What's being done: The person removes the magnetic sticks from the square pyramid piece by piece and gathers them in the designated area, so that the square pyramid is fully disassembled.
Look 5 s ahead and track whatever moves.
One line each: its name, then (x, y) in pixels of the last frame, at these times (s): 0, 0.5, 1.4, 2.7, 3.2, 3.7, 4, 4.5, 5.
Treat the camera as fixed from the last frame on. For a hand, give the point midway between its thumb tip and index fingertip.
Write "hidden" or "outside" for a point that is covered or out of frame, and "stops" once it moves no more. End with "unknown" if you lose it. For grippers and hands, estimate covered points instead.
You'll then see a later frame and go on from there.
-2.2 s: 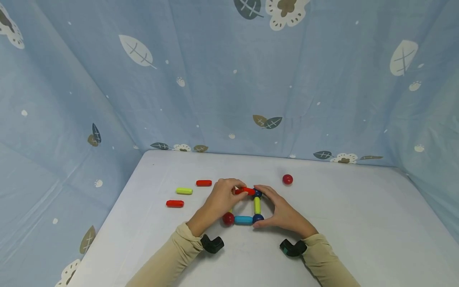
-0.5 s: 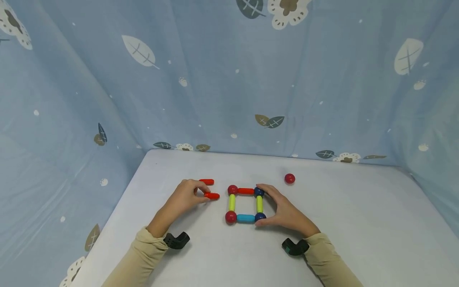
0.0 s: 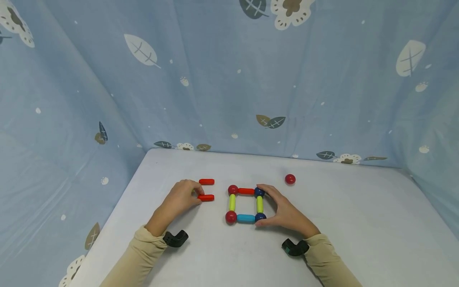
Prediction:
red magnetic stick: (246, 191) (246, 191) (246, 194) (250, 207) (251, 205) (235, 189) (228, 188) (220, 189) (220, 190)
yellow-green magnetic stick: (232, 203) (232, 203) (232, 208) (234, 221) stops
yellow-green magnetic stick: (260, 204) (260, 204) (260, 208) (263, 226) stops
light blue magnetic stick: (245, 218) (245, 218) (245, 222) (247, 239) stops
red ball: (233, 190) (233, 190) (233, 193) hidden hidden (235, 206) stops
red ball: (231, 217) (231, 217) (230, 220) (231, 237) stops
dark blue ball: (260, 192) (260, 192) (260, 195) (264, 209) stops
dark blue ball: (260, 218) (260, 218) (260, 224) (264, 242) stops
left hand: (200, 202) (199, 201) (238, 194) (246, 211) (247, 207) (232, 193) (225, 193) (216, 192) (214, 191)

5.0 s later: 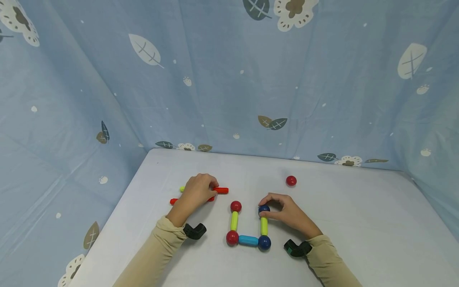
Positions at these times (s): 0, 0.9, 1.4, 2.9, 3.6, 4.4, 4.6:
yellow-green magnetic stick: (235, 221) (235, 220) (240, 212) (248, 210) stops
yellow-green magnetic stick: (264, 226) (264, 226) (260, 232) (248, 244) stops
light blue magnetic stick: (248, 240) (248, 240) (239, 235) (233, 229) stops
red ball: (236, 206) (236, 206) (247, 204) (263, 211) (266, 208) (303, 186) (302, 187)
red ball: (232, 238) (232, 238) (227, 226) hidden hidden hidden hidden
dark blue ball: (264, 210) (264, 211) (267, 219) (264, 243) stops
dark blue ball: (265, 242) (265, 242) (252, 247) (232, 245) stops
left hand: (215, 192) (232, 227) (236, 220) (246, 216) (246, 219) stops
right hand: (259, 213) (258, 212) (260, 210) (259, 213) (261, 212) (301, 187) (302, 188)

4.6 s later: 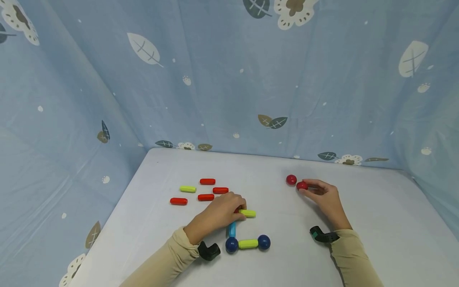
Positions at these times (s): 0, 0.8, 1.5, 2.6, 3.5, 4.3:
yellow-green magnetic stick: (247, 213) (247, 213) (250, 213) (246, 208) (244, 215) (215, 206)
yellow-green magnetic stick: (248, 244) (248, 244) (249, 245) (254, 253) stops
light blue magnetic stick: (232, 230) (232, 230) (234, 231) (247, 231) stops
red ball: hidden hidden (238, 211) (254, 217) (256, 218) (258, 217)
dark blue ball: (264, 242) (264, 242) (266, 245) (271, 260) stops
left hand: (244, 219) (244, 218) (246, 218) (250, 216) (246, 222) (218, 210)
right hand: (302, 187) (301, 188) (305, 182) (254, 219) stops

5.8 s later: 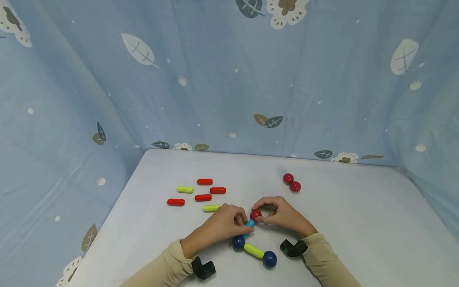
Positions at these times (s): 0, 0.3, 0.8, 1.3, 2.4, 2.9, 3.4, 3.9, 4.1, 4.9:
yellow-green magnetic stick: (254, 250) (254, 250) (250, 253) (249, 253) (249, 253) (247, 252) (256, 238) (258, 238) (257, 237) (256, 233)
light blue magnetic stick: (249, 226) (249, 226) (248, 228) (248, 229) (248, 228) (248, 228) (250, 222) (247, 219) (245, 218) (244, 218)
red ball: (255, 215) (256, 215) (258, 212) (270, 197) (308, 187) stops
dark blue ball: (270, 258) (270, 258) (266, 261) (265, 262) (265, 262) (262, 264) (265, 254) (257, 257) (255, 256) (255, 252)
dark blue ball: (238, 242) (238, 242) (235, 245) (234, 246) (234, 245) (233, 244) (245, 225) (260, 222) (259, 221) (257, 217)
left hand: (249, 232) (248, 232) (247, 234) (246, 236) (245, 236) (247, 235) (250, 227) (247, 223) stops
right hand: (254, 217) (254, 218) (255, 215) (270, 199) (309, 186) (309, 185) (312, 183) (298, 182) (273, 199) (255, 219)

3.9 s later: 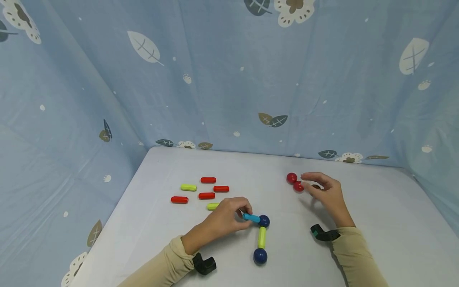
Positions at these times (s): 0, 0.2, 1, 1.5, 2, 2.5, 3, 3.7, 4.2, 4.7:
yellow-green magnetic stick: (262, 238) (261, 236) (259, 233) (261, 230) (261, 230) (256, 229) (252, 223) stops
light blue magnetic stick: (251, 218) (249, 217) (247, 217) (234, 195) stops
dark blue ball: (260, 256) (258, 255) (258, 251) (259, 248) (259, 248) (249, 243) (241, 238) stops
dark blue ball: (264, 221) (263, 220) (261, 216) (263, 214) (262, 214) (261, 213) (260, 214) (261, 215) (285, 197) (302, 199)
left hand: (251, 222) (249, 221) (248, 220) (236, 200) (235, 200) (252, 217) (250, 230) stops
right hand: (302, 182) (277, 199) (259, 218) (260, 216) (260, 216) (259, 215) (259, 217) (259, 218) (284, 201) (301, 203)

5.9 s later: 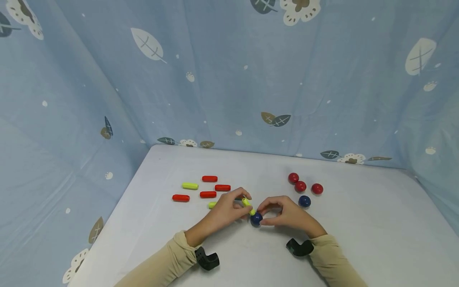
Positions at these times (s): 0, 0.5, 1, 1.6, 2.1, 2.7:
yellow-green magnetic stick: (248, 206) (249, 216) (248, 217) (218, 207) (192, 208) hidden
left hand: (250, 207) (250, 219) (251, 222) (222, 211) (194, 212) (219, 222)

